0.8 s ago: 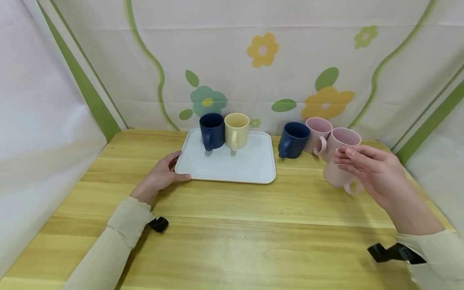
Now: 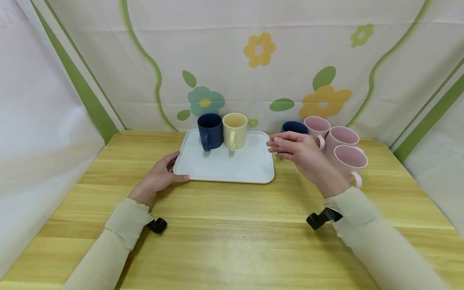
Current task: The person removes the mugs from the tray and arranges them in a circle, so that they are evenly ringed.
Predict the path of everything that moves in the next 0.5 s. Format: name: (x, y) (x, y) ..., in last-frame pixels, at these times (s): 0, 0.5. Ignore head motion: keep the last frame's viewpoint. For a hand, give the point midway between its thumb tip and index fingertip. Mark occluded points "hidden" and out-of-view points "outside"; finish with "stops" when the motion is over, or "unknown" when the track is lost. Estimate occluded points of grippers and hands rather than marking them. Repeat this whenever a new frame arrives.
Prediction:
right hand: (274, 139) (251, 138)

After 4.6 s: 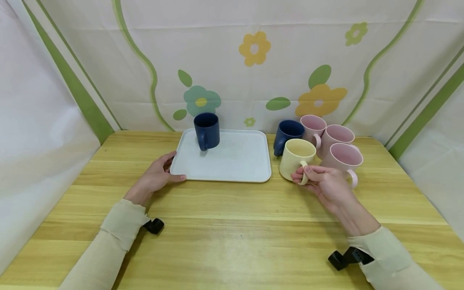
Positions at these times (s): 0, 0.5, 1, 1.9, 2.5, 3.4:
right hand: (300, 169) (291, 169) (302, 167) (264, 145) (236, 137) (213, 140)

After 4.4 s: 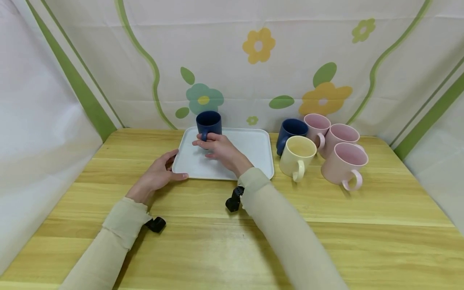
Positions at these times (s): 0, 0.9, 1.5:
dark blue mug: (210, 128) (212, 135) (222, 141)
right hand: (195, 139) (210, 142) (223, 149)

